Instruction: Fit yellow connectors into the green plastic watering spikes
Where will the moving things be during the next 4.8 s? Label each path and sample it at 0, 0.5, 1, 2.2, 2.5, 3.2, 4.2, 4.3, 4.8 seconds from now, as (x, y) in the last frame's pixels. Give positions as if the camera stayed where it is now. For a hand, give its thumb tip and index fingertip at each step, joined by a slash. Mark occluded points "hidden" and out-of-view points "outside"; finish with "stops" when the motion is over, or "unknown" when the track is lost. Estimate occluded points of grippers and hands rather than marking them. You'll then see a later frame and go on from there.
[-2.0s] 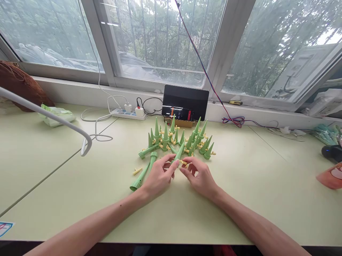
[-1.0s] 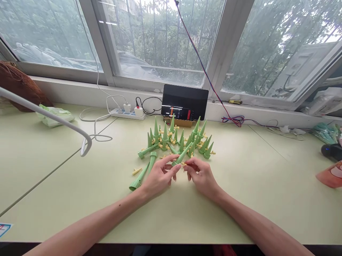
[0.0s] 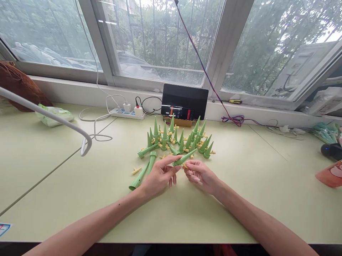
right hand: (185, 164)/(189, 170) (182, 166)/(184, 170) (183, 168)/(188, 177) (184, 167)/(188, 175) (183, 164)/(185, 172) (182, 167)/(186, 174) (185, 163)/(185, 172) (185, 161)/(185, 172) (183, 166)/(186, 175)

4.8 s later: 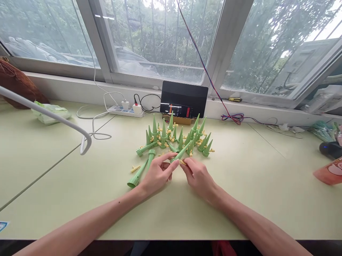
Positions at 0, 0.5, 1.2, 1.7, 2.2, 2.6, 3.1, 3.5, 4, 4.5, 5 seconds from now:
left hand: (180, 161)/(179, 157) (180, 164)/(181, 156) (180, 164)/(183, 156) (179, 159)/(180, 153) (182, 163)/(181, 158) (181, 167)/(179, 160) (180, 166)/(184, 158) (180, 162)/(181, 160) (180, 163)/(180, 161) (181, 162)/(179, 168) (180, 161)/(179, 167)
right hand: (182, 164)/(185, 173) (181, 163)/(185, 173) (184, 163)/(184, 172) (183, 164)/(183, 167) (186, 164)/(185, 171) (184, 159)/(185, 172) (184, 163)/(187, 170) (184, 160)/(184, 169) (182, 161)/(183, 173) (182, 165)/(187, 179) (183, 166)/(187, 177)

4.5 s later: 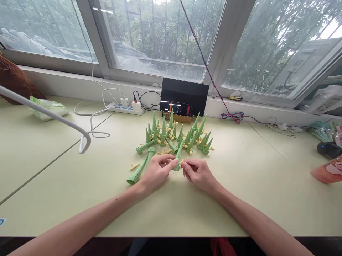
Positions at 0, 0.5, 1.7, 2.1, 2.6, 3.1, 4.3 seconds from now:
green plastic watering spike: (178, 155) (178, 156) (168, 163) (168, 161) hidden hidden (170, 161)
yellow connector: (181, 163) (181, 163) (175, 164) (174, 165) hidden hidden (177, 162)
left hand: (181, 160)/(179, 166) (180, 159)/(178, 165) (173, 161)/(171, 159) (174, 157)/(171, 159) (177, 160)/(178, 165) (176, 159)/(174, 167) (176, 161)/(177, 161)
right hand: (182, 163)/(187, 177) (183, 164)/(187, 175) (185, 162)/(182, 161) (185, 160)/(185, 163) (181, 163)/(180, 164) (183, 162)/(181, 163) (187, 158)/(185, 158)

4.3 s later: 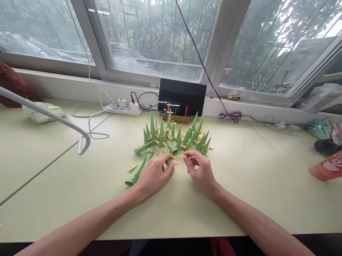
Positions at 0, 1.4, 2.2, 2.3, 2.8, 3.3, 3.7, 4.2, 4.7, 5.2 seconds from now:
left hand: (174, 161)/(175, 162) (177, 163)/(178, 154) (177, 165)/(179, 157) (177, 165)/(180, 158) (177, 167)/(180, 160) stops
right hand: (185, 158)/(183, 158) (183, 160)/(181, 160) (180, 162)/(178, 161) (180, 162)/(178, 161) (181, 160)/(181, 168) (180, 161)/(181, 170) (179, 162)/(181, 170) (180, 163)/(181, 170) (179, 164)/(179, 167) (180, 163)/(181, 170)

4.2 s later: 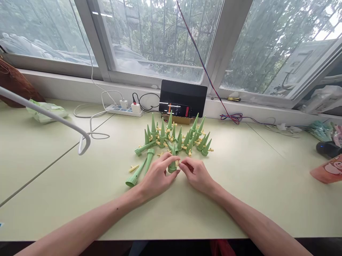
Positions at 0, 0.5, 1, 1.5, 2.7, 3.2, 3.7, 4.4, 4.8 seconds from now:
green plastic watering spike: (173, 161) (173, 161) (173, 161) (174, 162) (183, 153) (189, 145) stops
yellow connector: (178, 164) (178, 163) (179, 163) (180, 164) (189, 154) stops
green plastic watering spike: (149, 159) (149, 159) (149, 159) (149, 159) hidden (150, 167) (152, 150) (157, 142) (157, 140)
yellow connector: hidden hidden hidden hidden (159, 160) (159, 160) (159, 160) (160, 161) (168, 153)
left hand: (177, 169)/(181, 161) (176, 169)/(182, 161) (177, 169)/(182, 161) (177, 169)/(179, 147) (155, 152)/(155, 154) (155, 151)/(156, 155) (156, 138)/(154, 142) (158, 145)/(163, 136) (163, 146)/(168, 148)
right hand: (180, 164)/(182, 171) (180, 165)/(180, 168) (180, 164)/(182, 171) (183, 160)/(184, 168) (186, 148)/(187, 152) (191, 151)/(191, 147) (169, 160)/(163, 160) (170, 160)/(161, 155) (178, 163)/(170, 161)

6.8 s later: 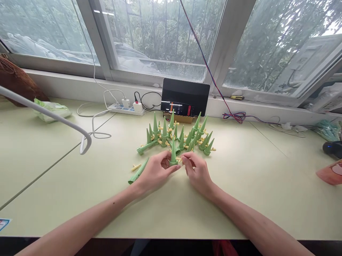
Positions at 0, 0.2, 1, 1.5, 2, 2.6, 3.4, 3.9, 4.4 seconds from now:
left hand: (180, 165)/(169, 167) (180, 165)/(169, 167) (178, 161)/(168, 166) (177, 166)/(174, 164) (178, 163)/(179, 156) (175, 160)/(178, 152) (177, 163)/(179, 155) (179, 165)/(175, 162) (179, 162)/(178, 160)
right hand: (184, 157)/(181, 161) (184, 158)/(181, 163) (181, 160)/(178, 163) (180, 160)/(185, 170) (181, 155)/(184, 166) (180, 157)/(180, 167) (180, 158)/(184, 169) (182, 162)/(188, 170) (183, 160)/(188, 169)

